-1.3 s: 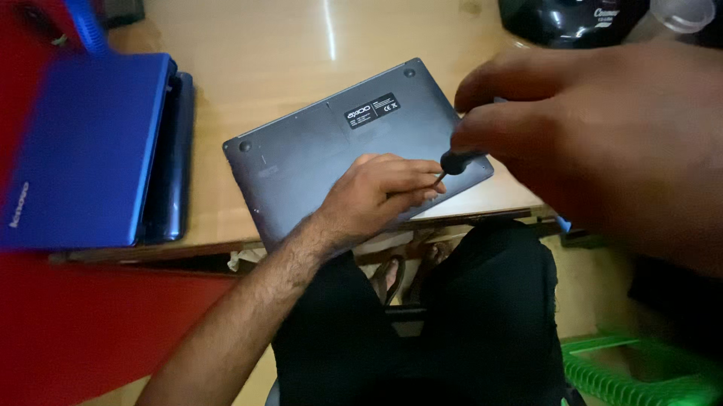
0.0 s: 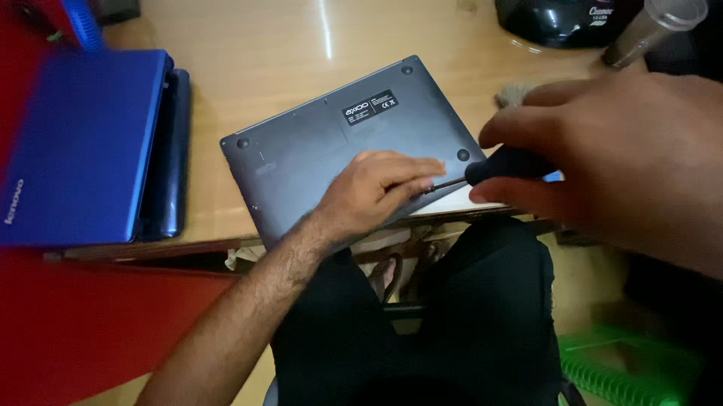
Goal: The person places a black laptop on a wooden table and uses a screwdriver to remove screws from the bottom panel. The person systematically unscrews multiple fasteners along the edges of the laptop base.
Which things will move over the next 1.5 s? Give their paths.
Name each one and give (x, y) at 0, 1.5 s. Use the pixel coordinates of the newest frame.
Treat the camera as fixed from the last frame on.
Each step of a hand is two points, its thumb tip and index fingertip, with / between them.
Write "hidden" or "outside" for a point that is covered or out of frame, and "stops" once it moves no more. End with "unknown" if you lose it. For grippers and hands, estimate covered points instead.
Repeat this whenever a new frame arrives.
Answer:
blue-handled screwdriver: (488, 171) (495, 214)
left hand: (429, 185)/(447, 175) (371, 123)/(394, 141)
right hand: (484, 208)/(487, 147) (527, 236)/(520, 187)

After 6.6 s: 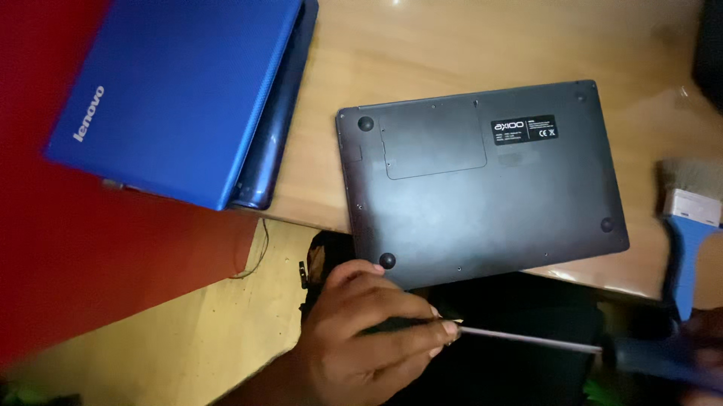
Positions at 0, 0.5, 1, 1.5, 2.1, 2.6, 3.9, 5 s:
blue-handled screwdriver: hidden (599, 348) (597, 347) (592, 346) (590, 339) (578, 329) (569, 326) (565, 332)
left hand: (437, 341)/(452, 334) (445, 344)/(460, 333) (436, 342)/(447, 346) (425, 336)/(433, 335) (406, 318)/(418, 315) (381, 300)/(392, 298) (412, 329)/(425, 330) (379, 296)/(384, 292)

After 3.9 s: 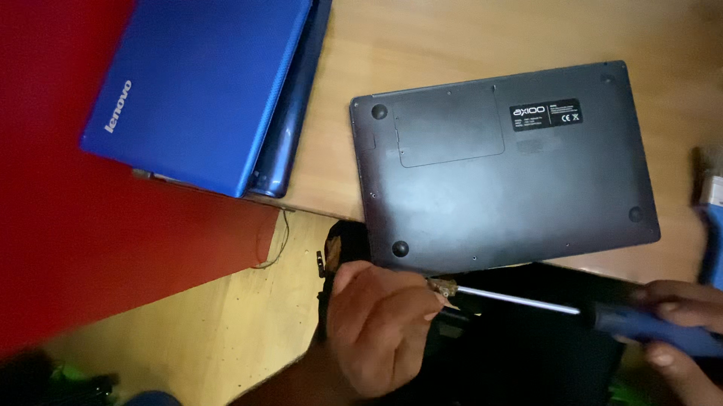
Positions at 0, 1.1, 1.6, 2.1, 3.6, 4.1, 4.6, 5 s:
blue-handled screwdriver: (592, 316) (589, 325) (603, 322) (615, 320) hidden hidden (441, 275) (404, 298)
left hand: (422, 305)/(436, 307) (391, 274)/(396, 271) (370, 261)/(369, 235) (374, 269)/(383, 231) (372, 270)/(378, 234) (369, 275)/(376, 237) (383, 304)/(384, 287) (385, 310)/(385, 289)
right hand: (650, 345)/(660, 314) (635, 352)/(632, 323) unknown

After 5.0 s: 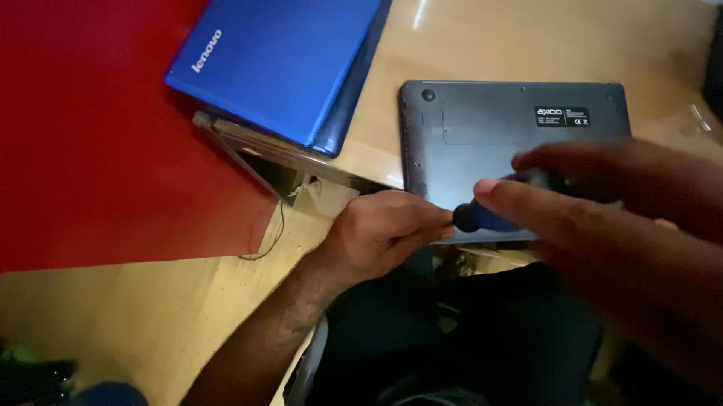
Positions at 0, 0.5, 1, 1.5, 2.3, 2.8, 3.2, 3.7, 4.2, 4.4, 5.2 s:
blue-handled screwdriver: (483, 214) (498, 235) (495, 242) (482, 252) (508, 242) (507, 247) (506, 225) (490, 254) (487, 251) (494, 248) (493, 242)
left hand: (446, 242)/(450, 223) (455, 249)/(467, 231) (457, 250)/(463, 239) (453, 254)/(454, 249) (449, 259)/(458, 240) (459, 256)/(471, 237) (460, 255)/(456, 245) (448, 255)/(458, 238) (452, 251)/(471, 246) (451, 261)/(463, 242) (458, 249)/(460, 241)
right hand: (507, 270)/(515, 185) (471, 270)/(559, 258) (493, 296)/(473, 181) (512, 303)/(448, 224) (485, 268)/(543, 240) (460, 293)/(507, 192) (460, 258)/(550, 249) (485, 315)/(466, 187) (485, 292)/(527, 269) (453, 273)/(541, 255) (497, 308)/(485, 238)

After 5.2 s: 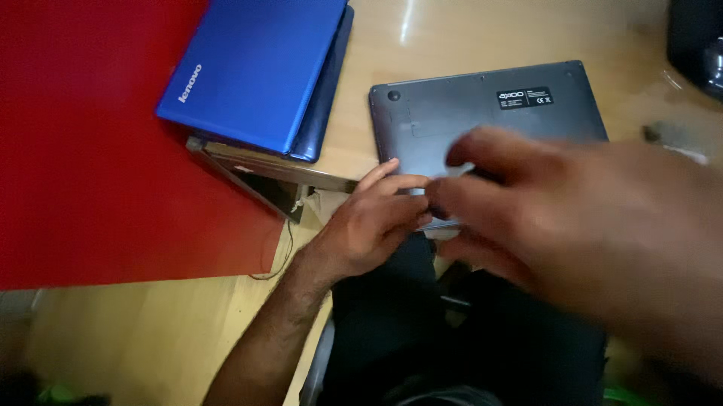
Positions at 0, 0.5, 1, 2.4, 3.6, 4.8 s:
blue-handled screwdriver: (443, 208) (529, 198) (569, 223) (496, 207) (486, 195) (460, 160)
left hand: (425, 224)/(428, 218) (385, 213)/(381, 187) (407, 239)/(404, 223) (404, 231)/(402, 221) (412, 226)/(408, 216) (411, 213)/(433, 186)
right hand: (454, 266)/(436, 205) (537, 189)/(552, 213) (604, 201)/(623, 199) (538, 237)/(509, 205) (490, 196)/(581, 157) (471, 176)/(493, 119)

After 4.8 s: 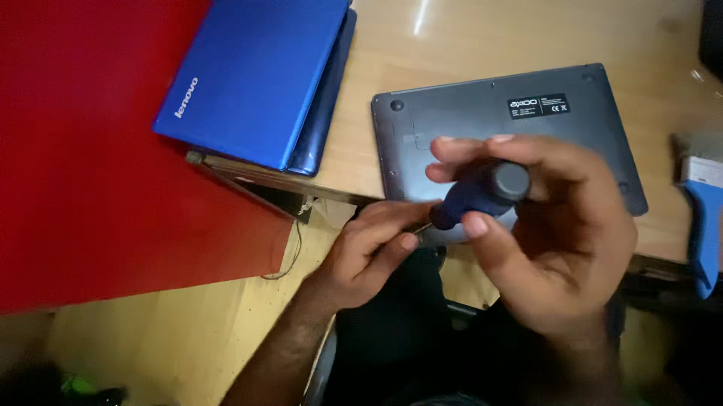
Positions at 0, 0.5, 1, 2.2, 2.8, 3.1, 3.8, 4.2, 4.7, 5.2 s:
blue-handled screwdriver: (461, 203) (444, 197) (473, 213) (470, 206) (537, 215) (551, 223) (620, 236) (624, 238) (632, 241) (633, 244)
left hand: (412, 243)/(437, 211) (428, 243)/(418, 224) (436, 249)/(435, 219) (384, 223)/(394, 208) (404, 250)/(408, 240) (406, 242)/(398, 239) (404, 252)/(402, 234) (399, 248)/(397, 237) (404, 248)/(401, 236) (402, 241)/(399, 242)
right hand: (473, 222)/(499, 158) (431, 222)/(498, 141) (416, 232)/(486, 139) (451, 236)/(513, 144) (536, 220)/(603, 161) (551, 235)/(611, 171) (635, 245)/(718, 200) (642, 247)/(718, 202) (651, 253)/outside (652, 253)/outside

